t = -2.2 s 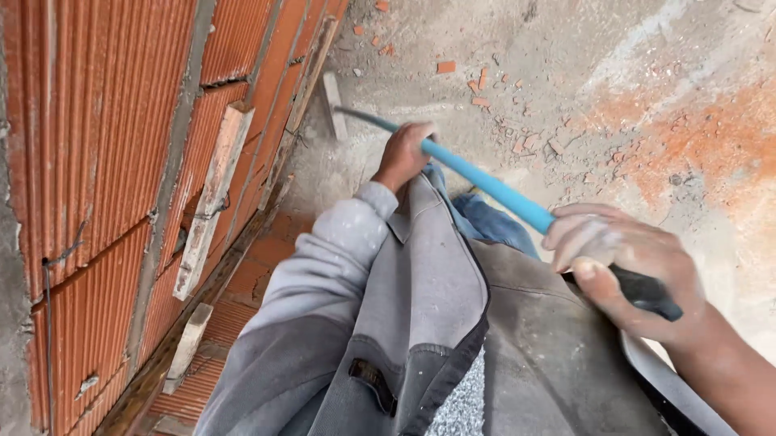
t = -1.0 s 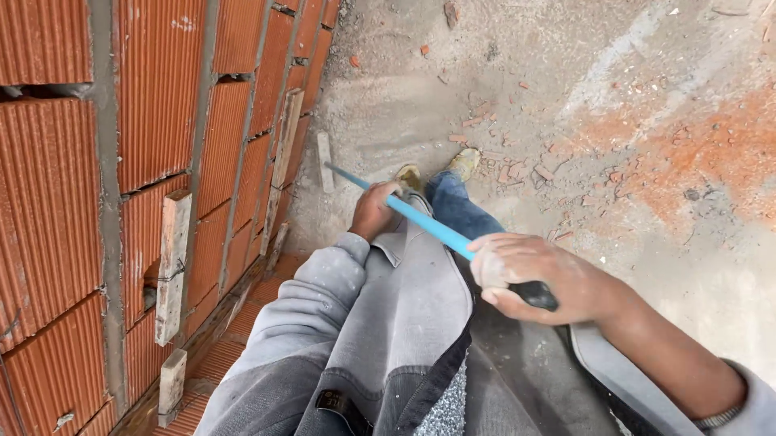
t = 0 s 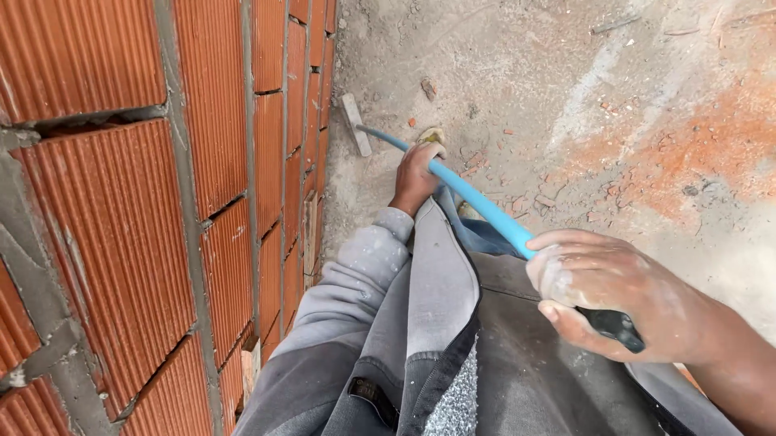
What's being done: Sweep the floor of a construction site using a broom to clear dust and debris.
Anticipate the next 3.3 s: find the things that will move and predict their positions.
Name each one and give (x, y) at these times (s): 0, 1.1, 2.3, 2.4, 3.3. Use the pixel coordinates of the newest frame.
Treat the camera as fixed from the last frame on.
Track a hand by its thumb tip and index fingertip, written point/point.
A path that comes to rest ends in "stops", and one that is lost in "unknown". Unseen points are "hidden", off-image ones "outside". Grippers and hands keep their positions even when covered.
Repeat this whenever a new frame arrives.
broom with blue handle: (446, 177) (461, 114) outside outside outside
left hand: (439, 163)/(438, 158) (441, 132)/(438, 127) outside outside outside
right hand: (540, 313)/(558, 309) (634, 141)/(655, 151) outside outside outside

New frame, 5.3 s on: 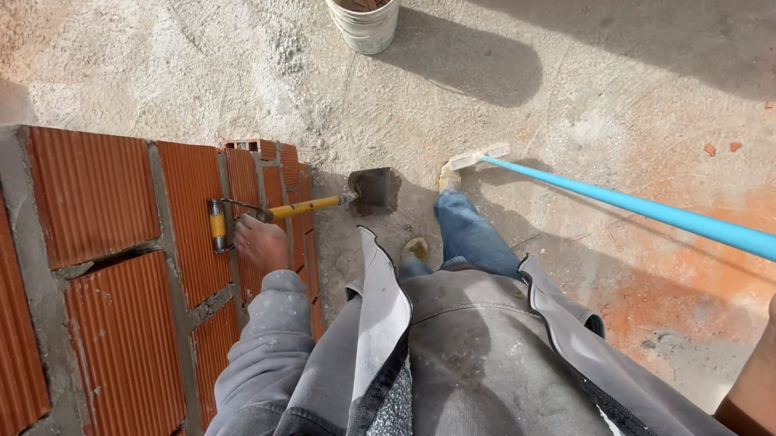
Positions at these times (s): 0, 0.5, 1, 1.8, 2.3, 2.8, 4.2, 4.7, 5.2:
broom with blue handle: hidden hidden outside outside outside (561, 3) (420, 269) (417, 315) (473, 400)
shovel with yellow handle: (313, 205) (328, 199) (475, 18) outside outside outside hidden hidden hidden
left hand: (258, 224)/(241, 217) (274, 253)/(268, 254) (419, 60)/(418, 36) outside unknown

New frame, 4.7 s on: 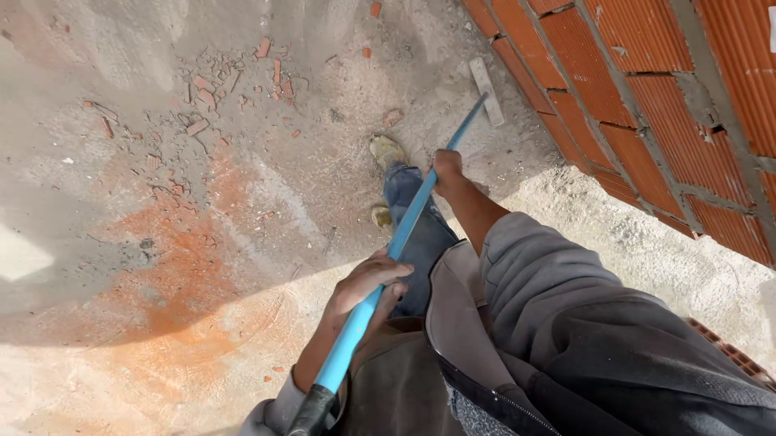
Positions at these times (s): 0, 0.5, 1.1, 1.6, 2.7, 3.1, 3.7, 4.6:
broom with blue handle: (421, 197) (305, 196) (301, 111) (218, 187) (63, 224) (119, 109) (7, 202) (5, 197)
left hand: (402, 286)/(410, 275) (298, 371)/(295, 321) (257, 217)/(257, 201) (74, 391)/(95, 365) outside outside outside outside
right hand: (429, 146)/(431, 152) (315, 175)/(316, 178) (328, 95)/(330, 98) (264, 158)/(267, 165) (162, 162)/(174, 162) (214, 88)/(222, 95) (110, 187)/(108, 190) (140, 135)/(151, 137)

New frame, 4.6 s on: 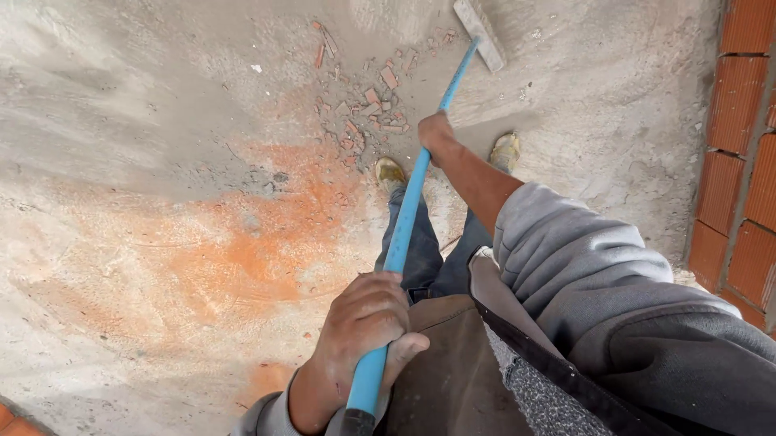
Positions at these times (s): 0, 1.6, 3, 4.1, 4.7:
broom with blue handle: (418, 173) (511, 248) (313, 336) (408, 401) outside
left hand: (435, 341)/(400, 337) (503, 378)/(494, 362) outside (456, 347)/(410, 334) (532, 42)/(508, 31)
right hand: (440, 120)/(441, 124) (512, 216)/(513, 221) (341, 257)/(339, 261) outside unknown

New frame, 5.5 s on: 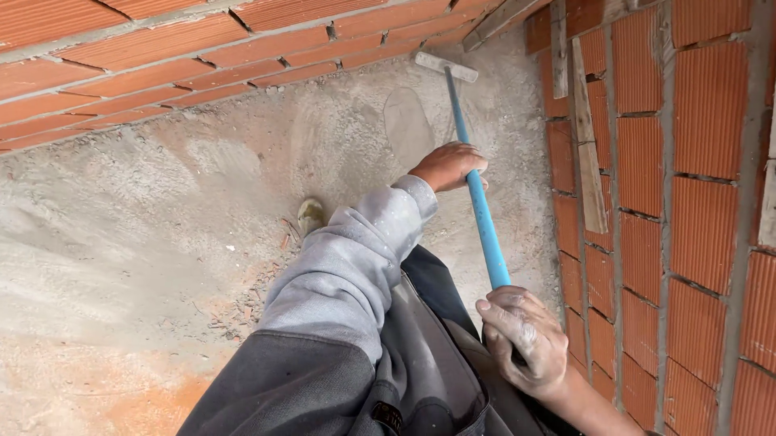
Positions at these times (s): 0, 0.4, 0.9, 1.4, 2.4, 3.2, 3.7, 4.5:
broom with blue handle: (477, 191) (376, 209) (309, 195) (264, 197) (210, 239) (137, 268) (44, 278) (39, 312)
left hand: (488, 194)/(471, 181) (407, 203)/(390, 198) (362, 199)/(349, 191) (335, 191)/(324, 185) (280, 226)/(278, 216) (174, 249)/(162, 252) (113, 238)/(116, 227) (136, 290)/(147, 289)
right hand: (493, 322)/(485, 307) (400, 379)/(372, 362) (315, 364)/(297, 336) (216, 362)/(204, 342) (191, 429)/(167, 399) (223, 428)/(229, 428) (2, 392)/outside outside

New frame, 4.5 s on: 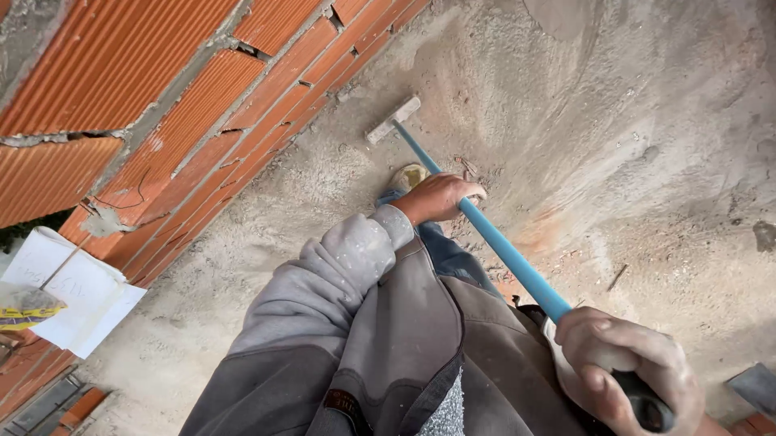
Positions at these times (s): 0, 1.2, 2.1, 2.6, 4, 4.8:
broom with blue handle: (470, 212) (563, 243) (403, 211) (393, 317) (248, 340) (246, 370)
left hand: (474, 204)/(482, 200) (556, 241)/(564, 239) (416, 192)/(419, 190) (413, 299)/(414, 295) (294, 314)/(297, 311) (289, 346)/(296, 341)
right hand: (590, 363)/(590, 340) (673, 368)/(657, 344) (472, 348)/(465, 341) outside outside outside

